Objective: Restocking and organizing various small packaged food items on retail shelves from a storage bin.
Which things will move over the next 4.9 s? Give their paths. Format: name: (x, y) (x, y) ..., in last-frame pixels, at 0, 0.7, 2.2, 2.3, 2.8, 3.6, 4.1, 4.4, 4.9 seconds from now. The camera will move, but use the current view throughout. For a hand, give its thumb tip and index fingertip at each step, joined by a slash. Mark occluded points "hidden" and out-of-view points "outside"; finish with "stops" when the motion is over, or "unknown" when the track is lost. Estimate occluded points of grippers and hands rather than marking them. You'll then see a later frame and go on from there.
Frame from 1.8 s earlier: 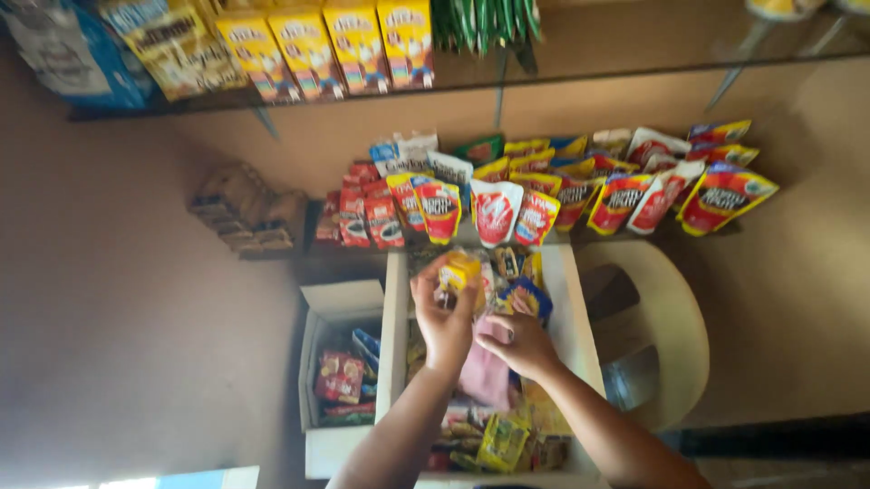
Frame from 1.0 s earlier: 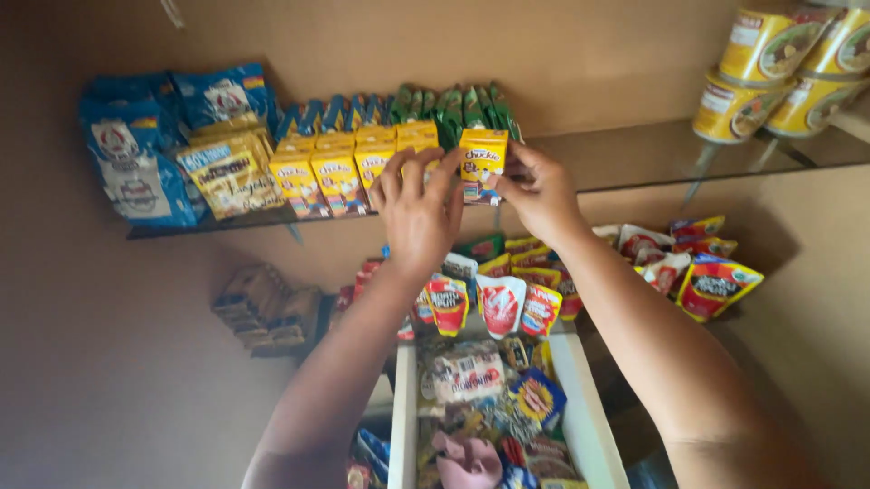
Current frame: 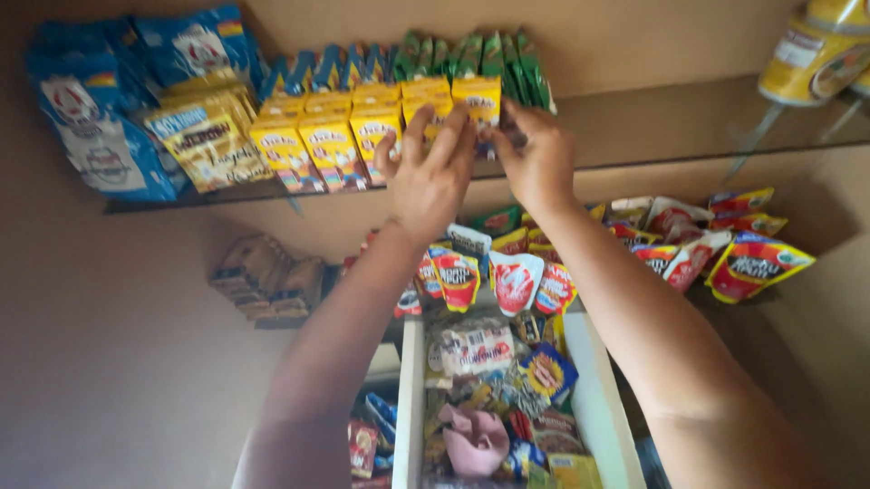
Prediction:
yellow Chuckie drink carton: hidden hidden hidden (480, 466) (484, 472) (467, 400) (477, 411) (486, 420) (469, 409)
pink cloth: (473, 439) (473, 439) (519, 462) (515, 484) outside (484, 429) (494, 430) (511, 420) (473, 411)
left hand: (463, 145)/(464, 122) (489, 325)/(488, 319) (475, 468)/(471, 450) (475, 467)/(468, 459) (490, 485)/(470, 449) (435, 387)/(474, 379) (511, 423)/(480, 379) (506, 424)/(487, 385) (447, 373)/(475, 380)
right hand: (489, 132)/(496, 103) (505, 318)/(503, 310) (518, 459)/(524, 451) (507, 486)/(515, 474) outside (487, 450)/(472, 423) (498, 432)/(477, 427) (510, 414)/(490, 409) (459, 419)/(454, 389)

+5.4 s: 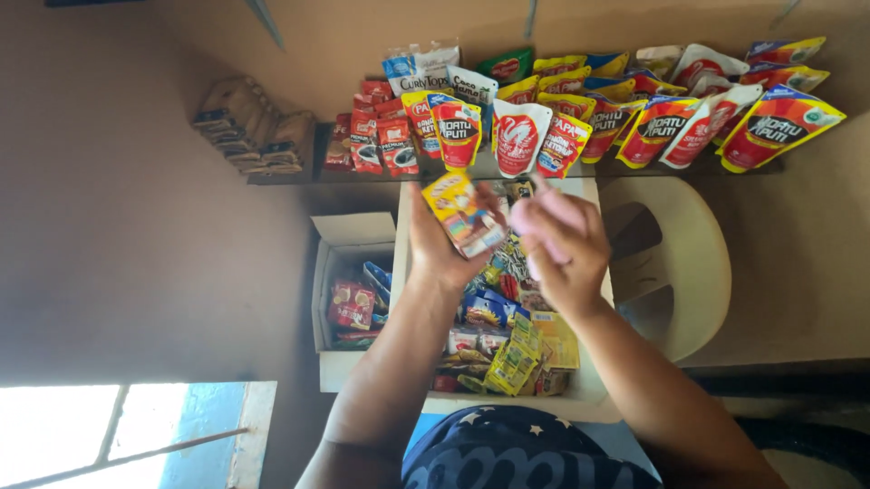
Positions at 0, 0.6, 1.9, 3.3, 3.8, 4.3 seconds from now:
yellow Chuckie drink carton: (462, 213) (468, 214) outside outside outside outside
pink cloth: (546, 224) (525, 231) (486, 308) stops
left hand: (408, 185)/(469, 176) (444, 176)/(479, 178) outside outside outside (527, 33)/outside
right hand: (515, 233)/(518, 212) (504, 228)/(495, 206) outside outside outside (618, 6)/outside

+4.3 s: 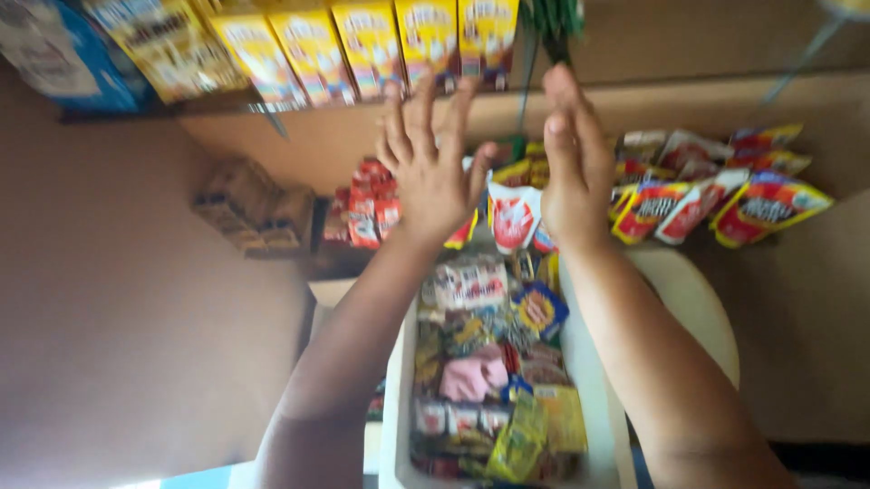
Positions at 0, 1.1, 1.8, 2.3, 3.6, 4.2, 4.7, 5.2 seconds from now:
yellow Chuckie drink carton: hidden hidden hidden (468, 363) (498, 362) (400, 322) (430, 353) (496, 288)
pink cloth: (474, 375) (484, 379) (491, 415) (509, 356) (530, 333) (471, 339) (471, 380) (468, 385)
left hand: (492, 140)/(459, 81) (486, 406)/(486, 397) (437, 404)/(433, 385) (457, 369)/(454, 339) (511, 380)/(507, 341) (386, 300)/(412, 289) (456, 363)/(430, 319) (498, 298)/(480, 253)
right hand: (559, 122)/(564, 76) (477, 402)/(482, 347) (489, 430)/(487, 408) (507, 354)/(509, 337) (522, 335)/(514, 324) (476, 329)/(476, 302) (491, 334)/(482, 322) (511, 311)/(506, 273)

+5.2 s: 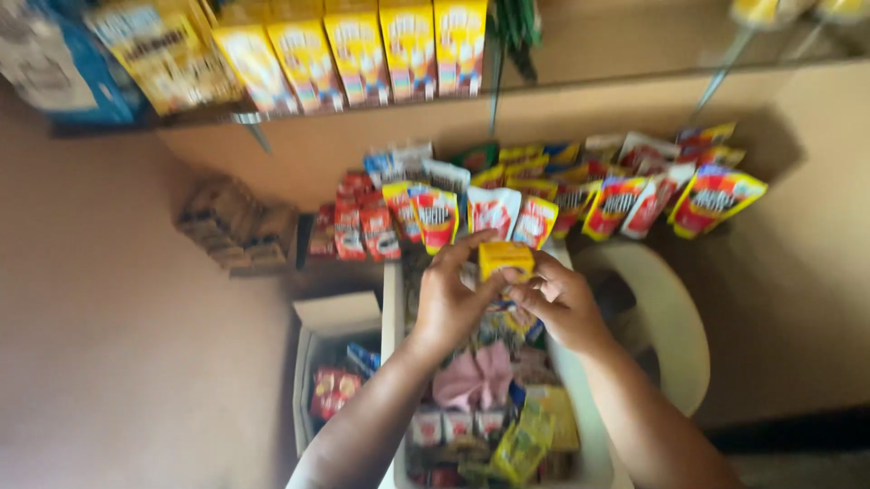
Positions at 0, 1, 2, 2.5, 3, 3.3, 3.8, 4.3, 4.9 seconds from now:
yellow Chuckie drink carton: (506, 265) (532, 22) (525, 18) (524, 3) hidden hidden hidden hidden hidden
pink cloth: (474, 376) (474, 376) (474, 376) (474, 376) (474, 376) (462, 384) (463, 384) (468, 352) (523, 365)
left hand: (509, 272)/(488, 230) (511, 63)/(523, 23) (513, 71)/(519, 39) (523, 169)/(530, 157) (468, 364)/(468, 353) (475, 439)/(459, 404) (470, 410)/(460, 396) (475, 367)/(468, 355) (458, 375)/(452, 380)
right hand: (518, 293)/(509, 258) (529, 42)/(531, 18) (527, 37)/(532, 1) (549, 148)/(557, 126) (502, 367)/(500, 352) (477, 436)/(478, 391) (479, 398)/(484, 389) (502, 362)/(482, 361) (547, 373)/(537, 372)

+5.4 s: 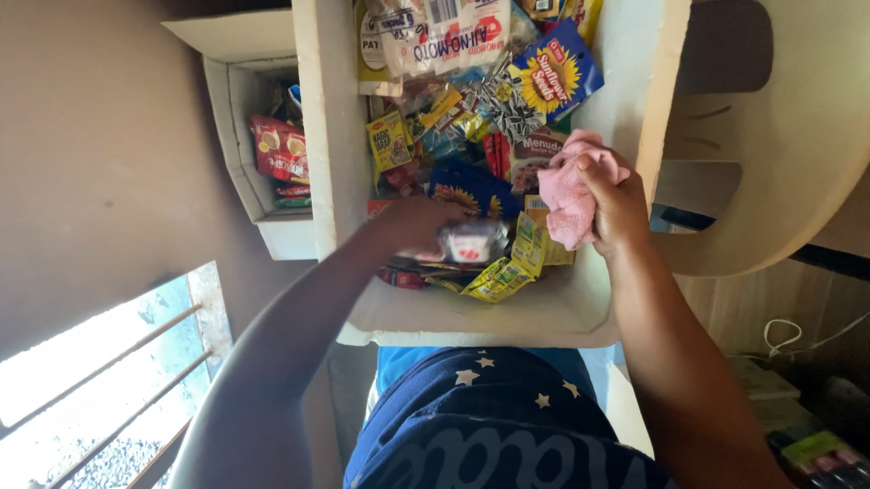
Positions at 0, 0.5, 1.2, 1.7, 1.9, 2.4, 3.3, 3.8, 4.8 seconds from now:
pink cloth: (575, 189) (598, 173) (577, 202) (600, 192) (507, 165) hidden (514, 201) (489, 77) (612, 228)
clear pack of three Ajinomoto sachets: (449, 240) (452, 172) (429, 179) (437, 179) (524, 216) hidden hidden hidden hidden
left hand: (428, 256)/(455, 223) (460, 154)/(469, 124) (426, 174)/(430, 129) (433, 178)/(411, 115) (491, 191)/(492, 121) (508, 242)/(521, 131) outside (363, 167)/(343, 6) outside
right hand: (582, 160)/(571, 155) (623, 140)/(610, 122) (577, 182)/(573, 159) (603, 164)/(607, 135) (472, 227)/(470, 183) outside (521, 131)/(521, 64) (426, 225)/(423, 64) (568, 339)/(586, 366)

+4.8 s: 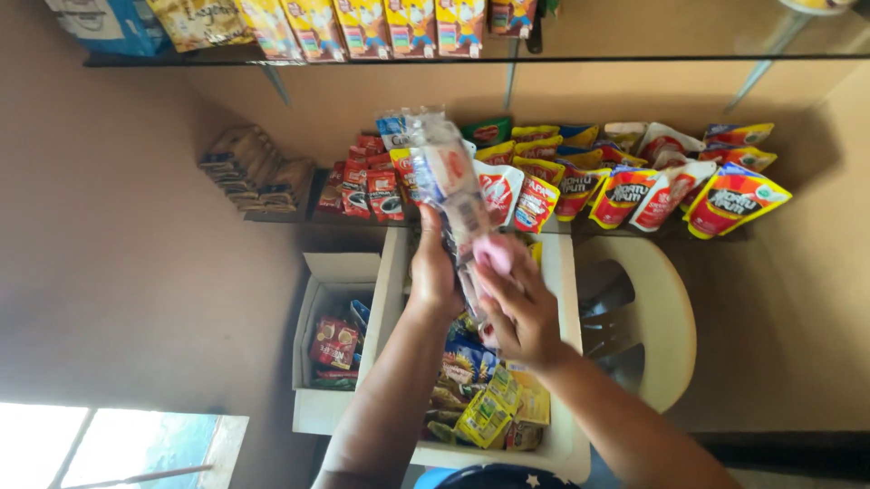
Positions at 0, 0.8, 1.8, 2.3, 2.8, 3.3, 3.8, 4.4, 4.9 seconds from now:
pink cloth: (495, 268) (500, 329) (504, 305) stops
clear pack of three Ajinomoto sachets: (459, 211) (438, 208) (779, 0) (732, 27) outside outside outside stops
left hand: (421, 215)/(472, 201) (423, 208)/(369, 180) (644, 15)/outside outside outside outside outside outside outside
right hand: (484, 293)/(477, 266) (503, 289)/(505, 246) (865, 65)/(866, 50) (790, 13)/outside outside outside (714, 12)/outside outside (700, 3)/outside

